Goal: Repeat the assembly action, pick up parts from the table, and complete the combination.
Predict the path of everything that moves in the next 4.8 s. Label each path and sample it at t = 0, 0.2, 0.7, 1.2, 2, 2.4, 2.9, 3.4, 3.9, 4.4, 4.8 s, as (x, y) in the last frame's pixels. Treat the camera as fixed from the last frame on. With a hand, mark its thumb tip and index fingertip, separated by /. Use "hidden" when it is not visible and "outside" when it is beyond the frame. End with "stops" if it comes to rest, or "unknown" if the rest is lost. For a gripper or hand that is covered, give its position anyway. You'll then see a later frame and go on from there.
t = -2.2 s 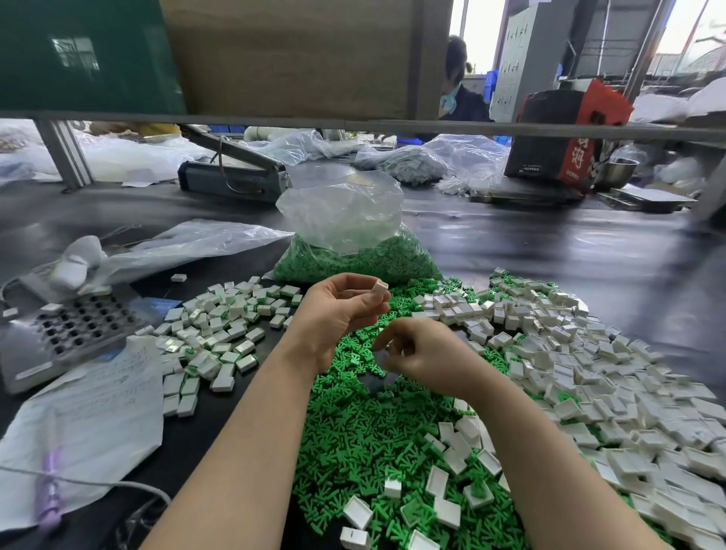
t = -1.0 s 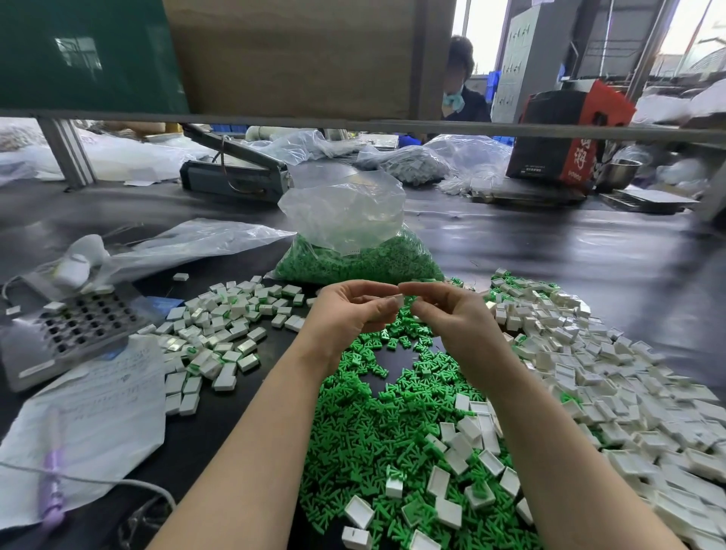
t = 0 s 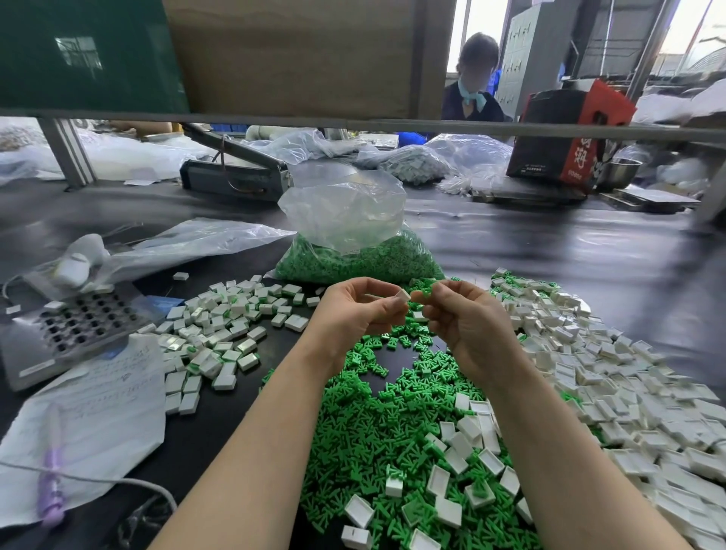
small white plastic housing: (403, 296) (402, 295) (400, 293) (399, 305) (403, 324) (404, 327) (402, 323) (398, 308) hidden hidden hidden
small green plastic clip: (422, 288) (415, 291) (407, 295) (406, 306) (407, 324) (407, 326) (405, 321) hidden hidden hidden hidden
left hand: (408, 300)/(403, 296) (404, 298)/(401, 295) (402, 299)/(401, 295) (401, 304)/(398, 303) (406, 323)/(399, 336) (406, 327)/(402, 338) (403, 322)/(398, 338) (401, 307)/(391, 330) (398, 307)/(388, 331) (399, 311)/(387, 334) (402, 312)/(397, 333)
right hand: (430, 287)/(432, 287) (426, 291)/(415, 283) (412, 296)/(410, 293) (408, 306)/(411, 330) (407, 325)/(415, 346) (406, 331)/(410, 348) (406, 323)/(415, 347) (419, 306)/(425, 328) (410, 304)/(412, 327) (405, 310)/(414, 333) (410, 310)/(415, 336)

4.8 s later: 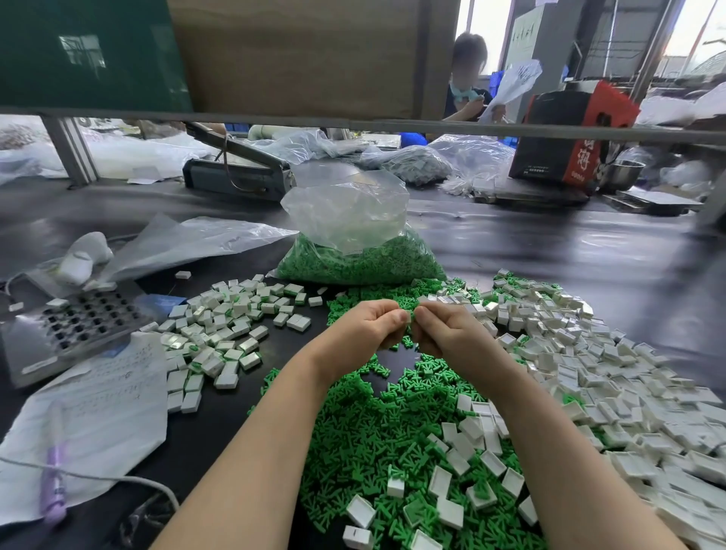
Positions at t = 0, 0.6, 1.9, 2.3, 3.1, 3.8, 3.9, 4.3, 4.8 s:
left hand: (406, 312)/(400, 334) (403, 309)/(398, 331) (409, 309)/(404, 328) (402, 284)/(406, 320) (366, 278)/(382, 291) (373, 287)/(387, 294) (377, 290)/(388, 295) (386, 292)/(390, 297) (398, 291)/(400, 295)
right hand: (413, 311)/(418, 337) (415, 307)/(414, 335) (408, 304)/(412, 329) (421, 293)/(418, 319) (330, 495)/(319, 476) (397, 363)/(395, 359) (389, 369)/(399, 358) (404, 365)/(407, 364) (419, 303)/(418, 284)

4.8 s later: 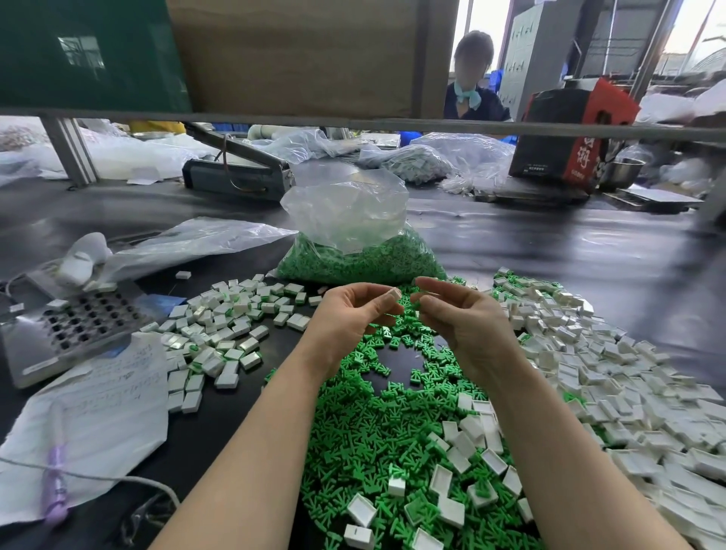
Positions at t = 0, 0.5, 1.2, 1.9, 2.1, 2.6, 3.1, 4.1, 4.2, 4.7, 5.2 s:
small white plastic housing: (396, 293) (400, 293) (415, 293) (405, 299) (404, 301) hidden hidden hidden (408, 319) (417, 311) (422, 307)
small green plastic clip: (412, 291) (411, 290) (422, 284) (412, 301) (411, 303) (408, 315) (409, 322) hidden hidden hidden hidden
left hand: (398, 290)/(400, 294) (410, 301)/(409, 297) (420, 293)/(427, 300) (404, 301)/(408, 307) (403, 301)/(404, 310) (404, 311)/(400, 337) (407, 320)/(402, 338) (406, 321)/(403, 341) (409, 319)/(411, 327) (416, 310)/(419, 303) (419, 305)/(419, 302)
right hand: (419, 302)/(418, 283) (415, 292)/(411, 288) (430, 278)/(427, 285) (415, 296)/(415, 307) (418, 299)/(414, 312) (412, 309)/(417, 335) (408, 321)/(415, 344) (406, 321)/(409, 343) (407, 317)/(411, 341) (425, 282)/(398, 330) (425, 282)/(402, 316)

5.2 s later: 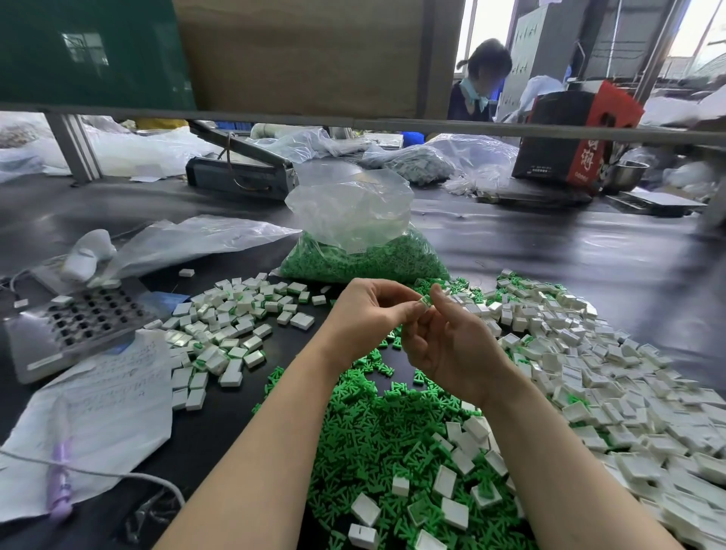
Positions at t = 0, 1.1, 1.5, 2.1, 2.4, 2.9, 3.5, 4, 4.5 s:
small white plastic housing: hidden hidden hidden hidden hidden hidden (420, 329) (407, 305) (412, 306)
left hand: (423, 306)/(424, 303) (422, 311)/(418, 317) (405, 297)/(402, 304) (258, 321)/(255, 313) (345, 308)/(343, 309) (394, 329)/(393, 332) (420, 330)/(425, 321) (406, 307)/(404, 310) (409, 312)/(414, 305)
right hand: (429, 283)/(406, 316) (418, 296)/(394, 310) (417, 289)/(402, 329) (439, 334)/(441, 338) (458, 333)/(461, 321) (490, 342)/(487, 338) (417, 331)/(422, 334) (406, 364)/(406, 357) (423, 310)/(429, 304)

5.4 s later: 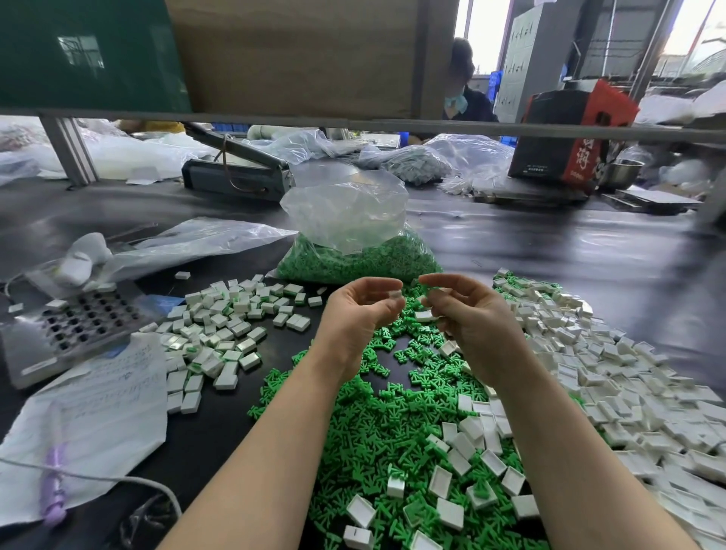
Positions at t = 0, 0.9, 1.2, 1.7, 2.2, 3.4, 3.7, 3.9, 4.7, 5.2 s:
small white plastic housing: (395, 295) (406, 299) (408, 303) (403, 322) hidden hidden (415, 316) (414, 316) hidden hidden
small green plastic clip: (422, 290) (414, 298) (414, 303) (408, 320) (412, 327) hidden hidden hidden hidden hidden
left hand: (405, 301)/(402, 288) (409, 301)/(408, 295) (410, 302)/(410, 294) (404, 317)/(396, 335) (411, 328)/(400, 343) (405, 325)/(405, 318) (415, 319)/(418, 313) (413, 319)/(414, 312) (420, 313)/(421, 307) (419, 310)/(415, 316)
right hand: (425, 296)/(420, 283) (415, 301)/(415, 296) (414, 311)/(412, 327) (408, 320)/(413, 346) (412, 336)/(409, 352) (419, 299)/(413, 344) (418, 291)/(403, 332) (416, 292)/(403, 326) (420, 290)/(398, 328) (417, 297)/(385, 310)

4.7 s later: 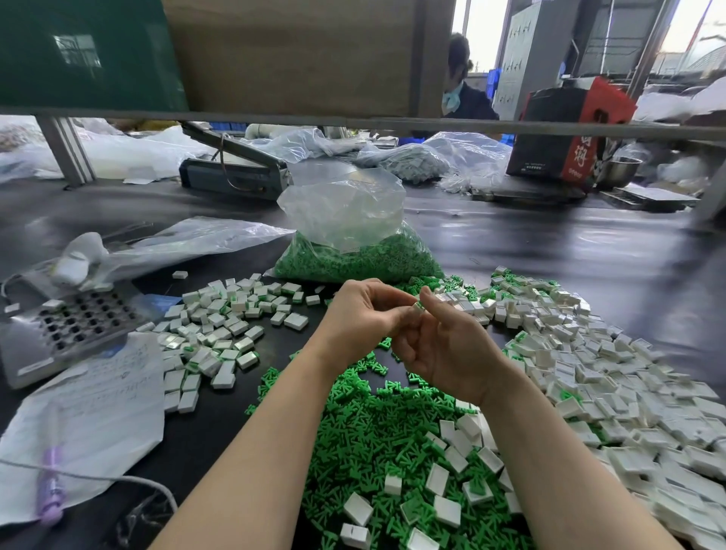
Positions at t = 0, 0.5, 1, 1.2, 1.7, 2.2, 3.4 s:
left hand: (417, 311)/(418, 305) (416, 308)/(413, 314) (420, 305)/(414, 316) (417, 303)/(411, 313) (316, 303)/(314, 304) (211, 328)/(218, 318) (397, 348)/(398, 344)
right hand: (417, 288)/(395, 326) (414, 295)/(382, 308) (412, 297)/(384, 304) (411, 292)/(381, 303) (435, 291)/(425, 311) (411, 339)/(407, 335) (397, 334)/(399, 343)

